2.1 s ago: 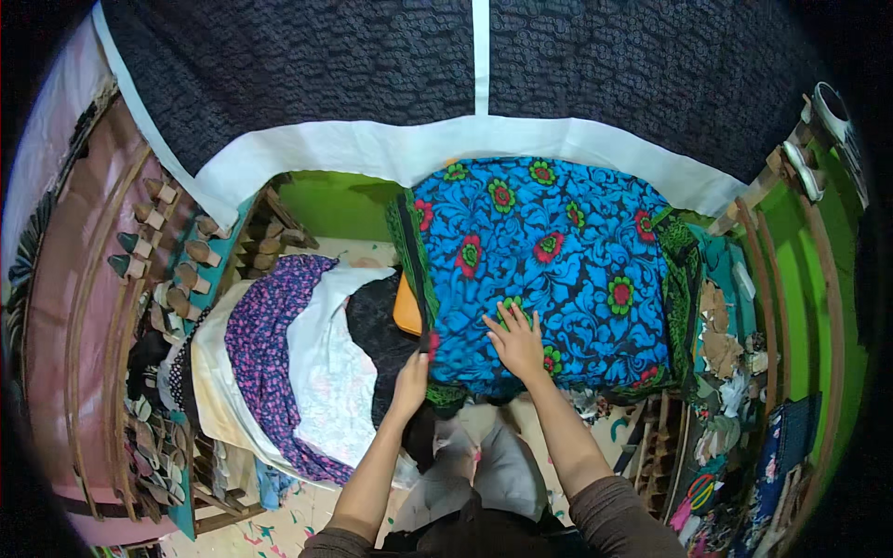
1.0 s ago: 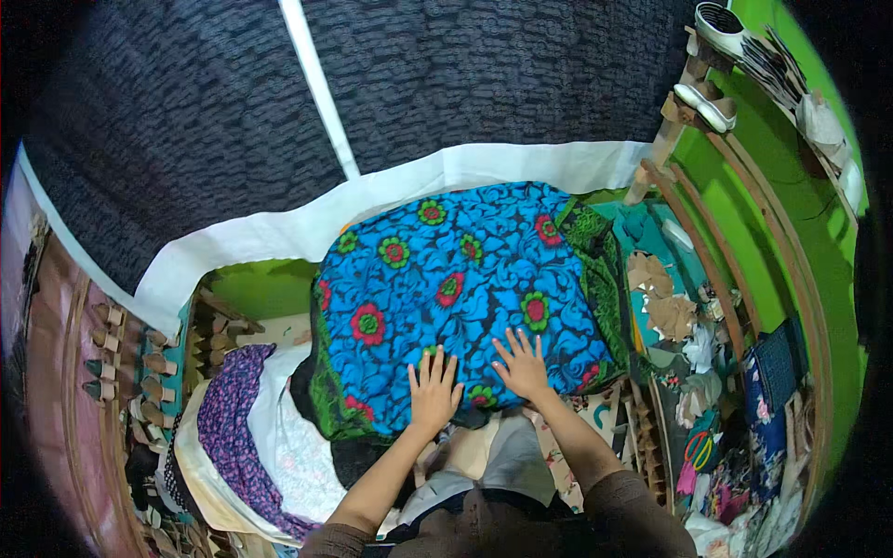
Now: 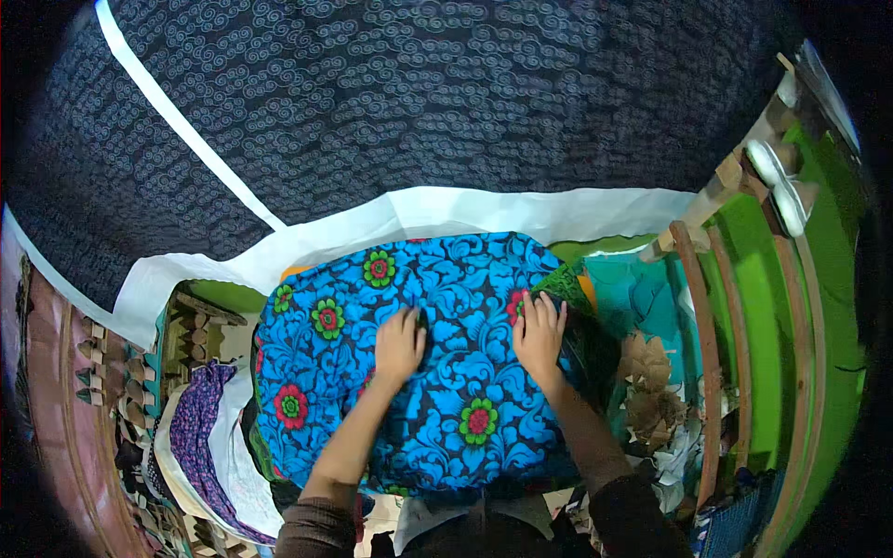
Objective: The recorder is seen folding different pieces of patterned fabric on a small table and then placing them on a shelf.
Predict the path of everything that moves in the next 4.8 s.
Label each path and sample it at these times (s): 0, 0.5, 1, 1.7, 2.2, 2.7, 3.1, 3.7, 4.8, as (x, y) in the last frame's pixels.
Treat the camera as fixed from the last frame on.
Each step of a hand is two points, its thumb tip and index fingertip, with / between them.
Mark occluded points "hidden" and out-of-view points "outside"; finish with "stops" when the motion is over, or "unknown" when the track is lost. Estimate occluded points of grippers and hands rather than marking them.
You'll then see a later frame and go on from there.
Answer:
blue floral fabric with green border: (426, 363) (419, 360) (415, 412) (435, 501) outside outside outside outside outside
left hand: (423, 333)/(416, 311) (384, 262)/(376, 255) (384, 387)/(384, 377) (403, 500)/(406, 486) (290, 546)/(288, 545) outside outside outside outside
right hand: (524, 320)/(529, 298) (498, 360)/(500, 343) (480, 336)/(464, 318) (637, 478)/(648, 468) outside outside outside outside outside

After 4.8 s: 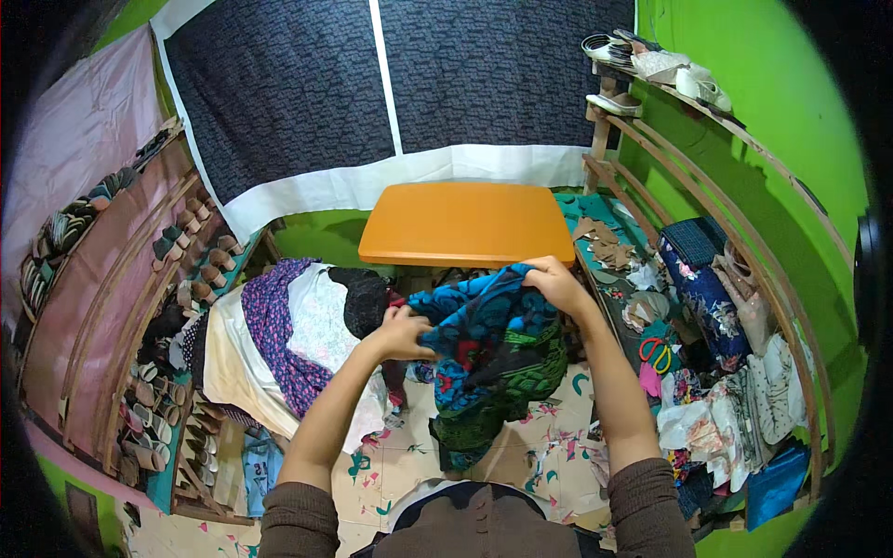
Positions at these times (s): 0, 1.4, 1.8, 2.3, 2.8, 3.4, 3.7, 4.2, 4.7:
blue floral fabric with green border: (486, 346) (463, 326) (446, 321) (419, 300) (438, 285) (457, 223) (460, 199) (455, 191) (457, 228)
left hand: (437, 364)/(434, 334) (389, 257)/(393, 247) (395, 234)/(407, 224) (336, 219)/(344, 207) (328, 222)/(331, 210) (368, 176)/(369, 166) (374, 156)/(376, 149) (386, 157)/(384, 151) (443, 225)/(437, 213)
right hand: (521, 281)/(508, 282) (555, 278)/(550, 267) (500, 301)/(503, 284) (540, 282)/(535, 270) (542, 241)/(544, 223) (540, 161)/(532, 156) (522, 147)/(521, 148) (505, 137)/(502, 135) (482, 214)/(487, 206)

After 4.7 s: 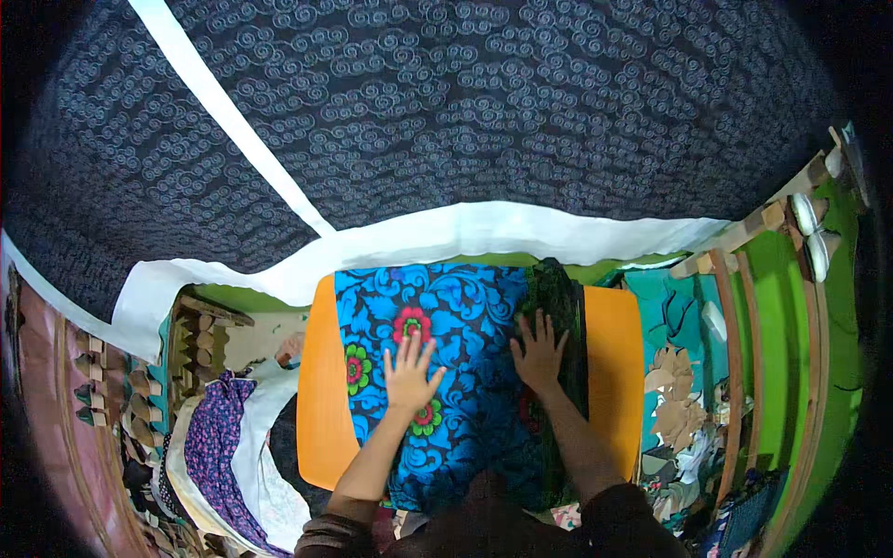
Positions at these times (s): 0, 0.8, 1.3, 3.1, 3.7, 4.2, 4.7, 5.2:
blue floral fabric with green border: (467, 379) (469, 395) (471, 415) (470, 511) (470, 540) (472, 437) (475, 384) (472, 370)
left hand: (441, 369)/(431, 340) (430, 457)/(418, 433) (453, 508)/(441, 490) outside/(403, 539) (360, 538)/(358, 515) (328, 370)/(335, 367) (337, 300)/(333, 305) (337, 289)/(334, 292)
right hand: (515, 339)/(525, 314) (523, 422)/(528, 399) (543, 474)/(549, 455) (560, 538)/(549, 521) (599, 512)/(596, 494) (593, 332)/(583, 322) (561, 276)/(557, 272) (559, 257)/(559, 259)

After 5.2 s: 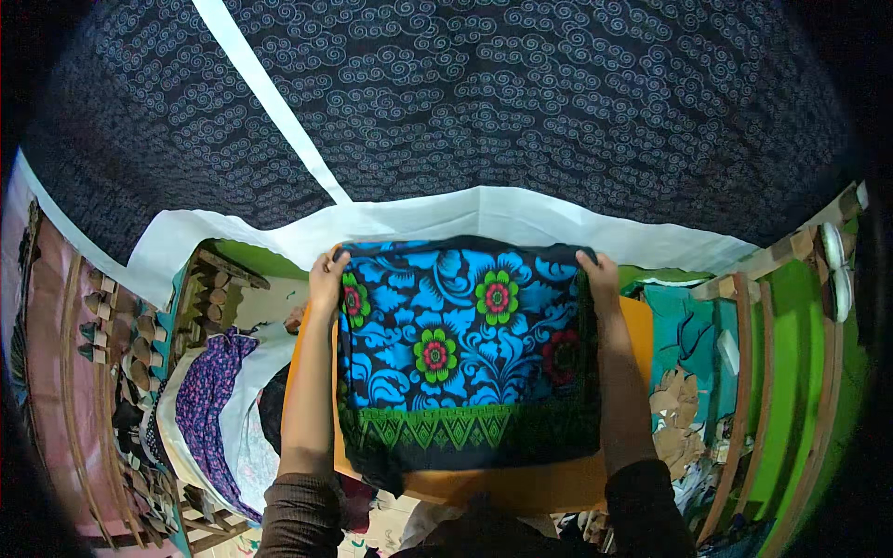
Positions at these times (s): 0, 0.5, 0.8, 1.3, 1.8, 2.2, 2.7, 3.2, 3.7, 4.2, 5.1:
blue floral fabric with green border: (469, 356) (461, 345) (464, 351) (460, 357) (452, 375) (464, 366) (483, 387) (486, 387) (439, 440) (454, 381) (453, 385)
left hand: (346, 256)/(343, 258) (426, 330)/(417, 303) (402, 364)/(386, 335) (439, 422)/(420, 390) (374, 440)/(386, 425) (371, 409)/(382, 389) (355, 428)/(379, 411) (371, 424)/(386, 411) (341, 430)/(340, 423) (394, 318)/(388, 298) (490, 442)/(499, 400)
right hand: (574, 253)/(574, 256) (472, 332)/(484, 306) (490, 356)/(504, 329) (484, 408)/(474, 389) (401, 467)/(424, 440) (445, 469)/(439, 448) (522, 492)/(518, 466) (508, 490)/(517, 466) (552, 461)/(547, 452) (553, 340)/(549, 326) (535, 387)/(548, 362)

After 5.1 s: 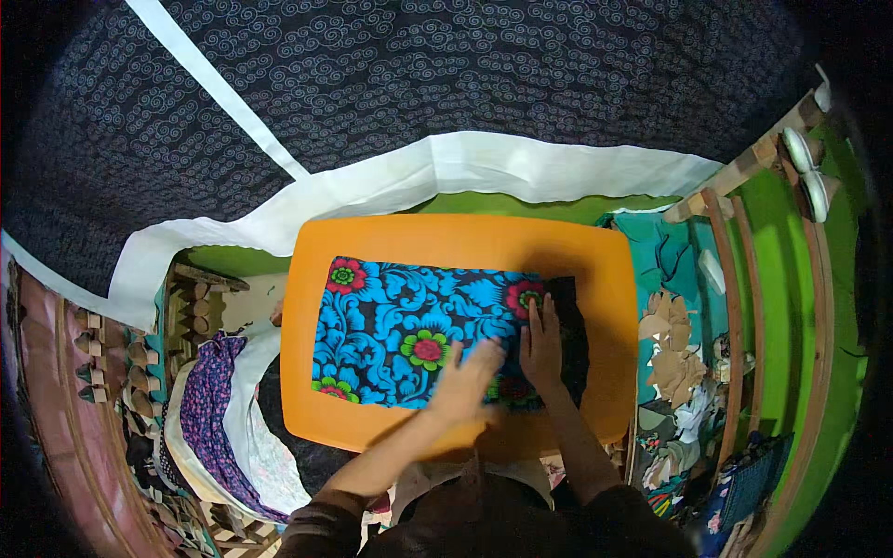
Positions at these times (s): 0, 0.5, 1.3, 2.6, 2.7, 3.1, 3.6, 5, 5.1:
blue floral fabric with green border: (444, 338) (431, 335) (425, 332) (427, 327) (426, 328) (388, 207) (446, 362) (445, 326) (431, 321)
left hand: (491, 391)/(492, 346) (511, 406)/(526, 373) (502, 408)/(520, 384) (400, 341)/(389, 331) (394, 342)/(386, 329) (354, 272)/(340, 243) (393, 409)/(405, 385) (396, 369)/(395, 351) (386, 369)/(381, 344)
right hand: (525, 327)/(535, 300) (525, 343)/(528, 322) (518, 314)/(509, 300) (456, 304)/(447, 297) (455, 306)/(448, 300) (465, 245)/(452, 207) (515, 352)/(489, 348) (500, 317)/(495, 311) (488, 292)/(481, 286)

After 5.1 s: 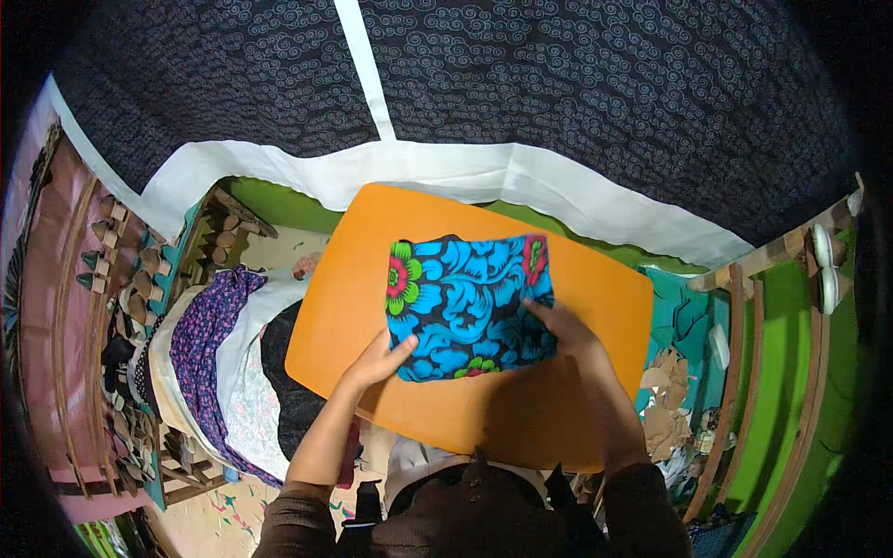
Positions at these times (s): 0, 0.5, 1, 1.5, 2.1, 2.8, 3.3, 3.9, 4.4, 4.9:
blue floral fabric with green border: (470, 307) (465, 276) (464, 284) (461, 339) (462, 352) (473, 371) (484, 360) (492, 410) (503, 419) (523, 421)
left hand: (417, 337)/(415, 315) (433, 288)/(420, 259) (444, 276)/(429, 253) (445, 338)/(427, 308) (444, 329)/(429, 304) (446, 337)/(438, 328) (481, 333)/(470, 292) (481, 369)/(488, 380) (523, 367)/(526, 389) (546, 363)/(557, 392)
right hand: (529, 295)/(522, 291) (506, 256)/(528, 234) (471, 272)/(481, 244) (492, 354)/(506, 322) (470, 322)/(442, 287) (485, 333)/(493, 307) (511, 396)/(530, 392) (516, 455)/(530, 439) (487, 476)/(519, 478) (515, 485)/(551, 483)

